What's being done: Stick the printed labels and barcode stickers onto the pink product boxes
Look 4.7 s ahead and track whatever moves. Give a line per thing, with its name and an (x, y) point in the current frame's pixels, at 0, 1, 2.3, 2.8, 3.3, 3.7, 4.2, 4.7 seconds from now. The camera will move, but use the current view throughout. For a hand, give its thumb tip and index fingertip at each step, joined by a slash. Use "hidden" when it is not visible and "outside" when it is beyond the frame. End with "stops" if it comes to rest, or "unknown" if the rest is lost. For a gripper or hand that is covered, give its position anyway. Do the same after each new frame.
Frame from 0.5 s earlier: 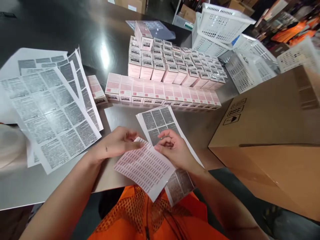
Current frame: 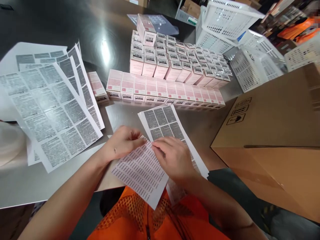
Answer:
white sheet of small stickers: (142, 171) (139, 182) (138, 184) (138, 181) (138, 182) (138, 184) (136, 183) (136, 182)
sheet of gray printed labels: (167, 139) (171, 151) (174, 153) (172, 152) (172, 154) (169, 143) (168, 150) (169, 151)
left hand: (147, 139)/(138, 147) (147, 146)/(151, 147) (148, 147)/(149, 149) (148, 147)/(151, 149) (148, 147)/(151, 147) (148, 145)/(146, 156) (147, 146)/(141, 157) (148, 146)/(142, 156)
right hand: (154, 145)/(151, 146) (167, 121)/(175, 116) (177, 116)/(178, 121) (174, 119)/(174, 123) (169, 128)/(172, 126) (151, 152)/(149, 154) (171, 141)/(169, 144) (163, 145)/(164, 149)

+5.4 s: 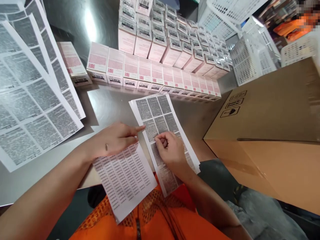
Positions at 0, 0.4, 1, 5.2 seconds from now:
white sheet of small stickers: (125, 179) (125, 178) (126, 177) (126, 189)
left hand: (139, 139)/(133, 149) (141, 139)/(130, 149) (141, 138)/(131, 149) (145, 152)/(136, 161)
right hand: (157, 138)/(157, 141) (169, 133)/(170, 136) (168, 134)/(168, 137) (162, 157)/(164, 164)

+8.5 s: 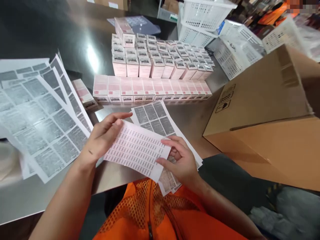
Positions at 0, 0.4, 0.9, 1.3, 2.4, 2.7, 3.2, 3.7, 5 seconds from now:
white sheet of small stickers: (136, 150) (147, 140) (149, 144) (150, 151) (132, 170) (134, 170) (131, 171) (135, 172) (133, 182)
sheet of gray printed labels: (160, 132) (160, 132) (160, 132) (160, 132) (160, 132) (160, 132) (160, 132) (160, 132) (161, 139)
left hand: (126, 126)/(132, 117) (137, 137)/(132, 123) (142, 140)/(137, 131) (143, 140)/(139, 141) (141, 148)/(142, 149) (143, 152)/(142, 155) (141, 153)/(139, 156) (144, 157)/(144, 160) (149, 167)/(150, 167)
right hand: (157, 159)/(161, 143) (163, 142)/(165, 125) (155, 141)/(155, 130) (152, 141)/(153, 141) (150, 154)/(149, 155) (154, 155)/(151, 152) (152, 155)/(150, 158) (172, 147)/(171, 147) (182, 149)/(193, 142)

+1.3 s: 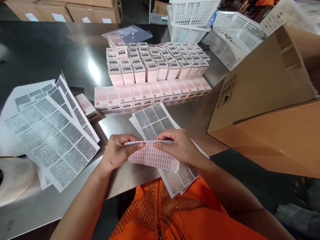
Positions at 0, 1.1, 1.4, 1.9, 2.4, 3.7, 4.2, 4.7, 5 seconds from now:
white sheet of small stickers: (151, 153) (137, 174) (138, 174) (136, 175) (140, 175) (140, 186) (144, 193) (144, 189) (140, 182)
sheet of gray printed labels: (160, 130) (160, 130) (160, 130) (160, 130) (160, 130) (164, 140) (171, 147) (162, 116) (148, 118)
left hand: (144, 144)/(141, 145) (143, 152)/(145, 153) (146, 155)/(145, 159) (144, 156)/(143, 160) (148, 161)/(149, 163) (154, 169)/(155, 170) (156, 178)/(157, 178) (154, 173)/(156, 173) (151, 164)/(152, 166)
right hand: (153, 144)/(154, 144) (152, 157)/(152, 157) (157, 158)/(153, 154) (155, 157)/(154, 161) (174, 148)/(172, 148) (186, 148)/(197, 140) (181, 144)/(189, 128) (179, 119)/(190, 111) (170, 120)/(174, 117)

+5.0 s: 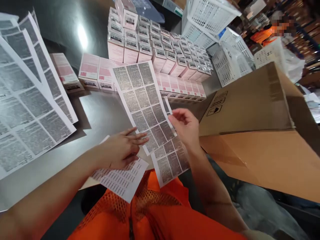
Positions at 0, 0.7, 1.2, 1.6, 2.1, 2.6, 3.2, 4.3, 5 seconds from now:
white sheet of small stickers: (120, 175) (119, 175) (118, 174) (126, 169) (124, 170) stops
left hand: (136, 158)/(136, 159) (136, 159)/(136, 160) (136, 158)/(137, 159) (136, 153)/(139, 152) (134, 153)/(137, 152) (134, 152)/(138, 152) (134, 153)/(135, 154) (132, 153)/(137, 154) (133, 153)/(135, 155)
right hand: (167, 116)/(171, 114) (155, 146)/(156, 151) (155, 146)/(163, 145) (150, 159)/(150, 151) (150, 159)/(147, 158) (148, 158)/(148, 162) (155, 157)/(155, 160) (160, 143)/(167, 136) (171, 137)/(173, 136)

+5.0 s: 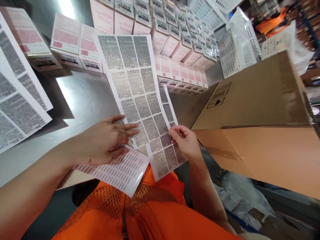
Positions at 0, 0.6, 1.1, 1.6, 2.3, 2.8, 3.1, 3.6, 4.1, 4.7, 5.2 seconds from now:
white sheet of small stickers: (115, 167) (114, 167) (114, 167) (116, 168) (118, 173) (119, 172) (123, 173) (122, 169) (128, 169) (127, 151) (120, 151)
sheet of gray printed labels: (135, 93) (134, 94) (133, 93) (134, 95) (140, 95) (144, 88) (130, 54) outside stops
left hand: (126, 147)/(128, 149) (126, 148)/(128, 150) (125, 147)/(127, 150) (124, 148)/(125, 150) (125, 153)/(126, 154) (125, 155)/(126, 154) (129, 163)/(131, 158) (133, 159)/(130, 153) (131, 151)/(130, 151) (131, 136)/(131, 136) (128, 134)/(132, 131)
right hand: (169, 129)/(171, 129) (166, 129)/(168, 135) (166, 129)/(168, 135) (168, 129)/(170, 125) (158, 93)/(160, 96) (165, 84)/(166, 90) (152, 49)/(154, 63) outside (159, 140)/(155, 118) (156, 139)/(148, 123) (142, 132)/(137, 134)

